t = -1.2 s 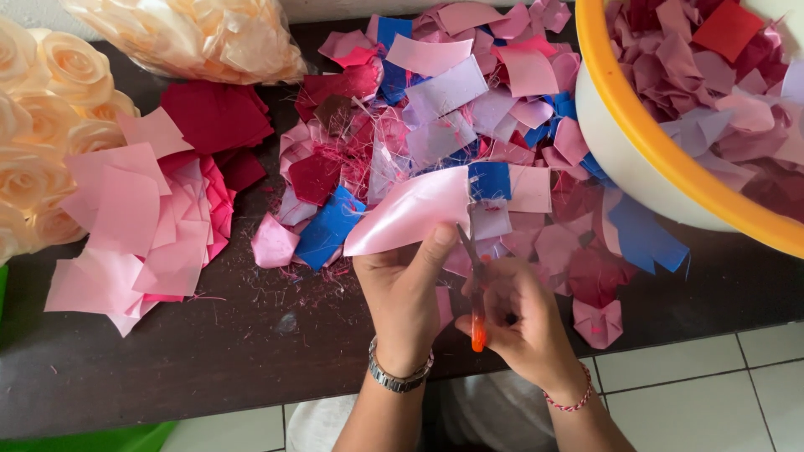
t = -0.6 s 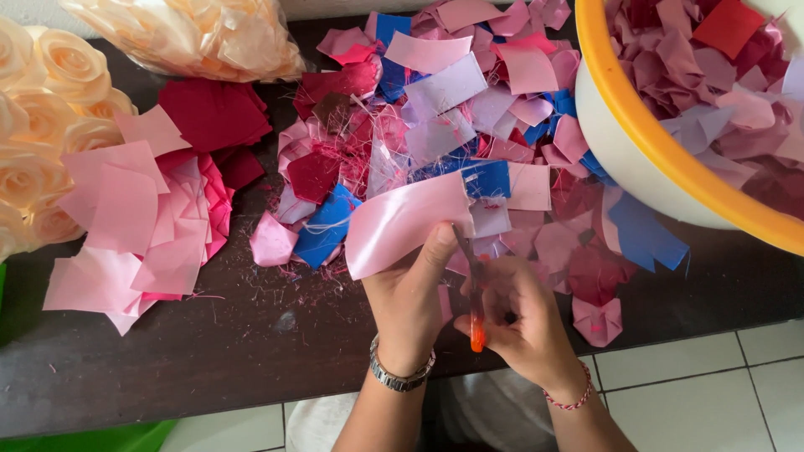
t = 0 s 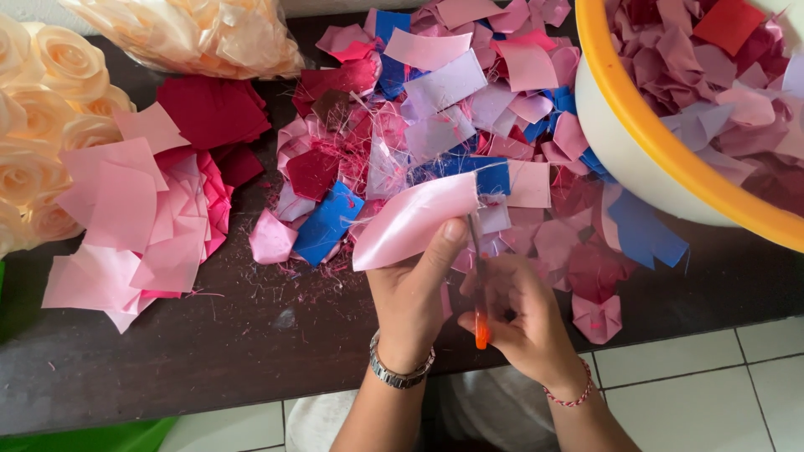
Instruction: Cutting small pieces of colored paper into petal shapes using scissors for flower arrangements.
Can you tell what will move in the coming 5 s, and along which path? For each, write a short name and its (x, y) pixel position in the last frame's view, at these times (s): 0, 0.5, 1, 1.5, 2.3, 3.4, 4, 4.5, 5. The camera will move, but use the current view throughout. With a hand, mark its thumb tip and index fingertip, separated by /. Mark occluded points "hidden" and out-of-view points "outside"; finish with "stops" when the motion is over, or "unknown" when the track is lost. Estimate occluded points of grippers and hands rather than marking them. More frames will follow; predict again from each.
pink satin ribbon piece: (416, 220) (420, 218) (415, 217) (414, 215) (395, 223) (413, 236) (413, 233) (409, 229) (405, 239)
left hand: (455, 225)/(449, 206) (460, 224)/(455, 216) (457, 224)/(450, 205) (457, 220)/(453, 212) (426, 221)/(408, 199) (451, 232)/(434, 214) (449, 230)/(437, 210) (446, 227)/(436, 223) (441, 234)/(423, 208)
right hand: (459, 317)/(476, 276) (461, 317)/(476, 274) (462, 317)/(477, 285) (461, 315)/(477, 297) (461, 317)/(477, 303) (461, 322)/(478, 302) (468, 315)/(490, 307) (466, 316)/(480, 304) (458, 324)/(474, 300)

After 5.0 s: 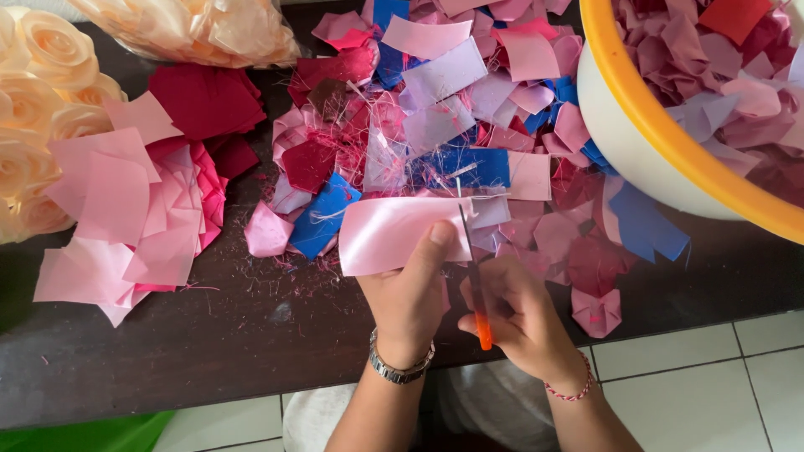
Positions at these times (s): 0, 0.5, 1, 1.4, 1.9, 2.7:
pink satin ribbon piece: (403, 232) (415, 234) (423, 235) (423, 235) (421, 234) (415, 233)
orange-handled scissors: (472, 264) (487, 258) (493, 255) (493, 254) (491, 254) (549, 260)
left hand: (440, 227)/(422, 201) (456, 234)/(431, 202) (465, 236)/(445, 208) (466, 235)/(448, 210) (461, 234)/(447, 213) (459, 222)/(462, 206)
right hand: (457, 319)/(473, 295) (465, 317)/(480, 294) (468, 312)/(485, 293) (470, 307)/(485, 294) (475, 303)/(483, 299) (510, 323)/(507, 254)

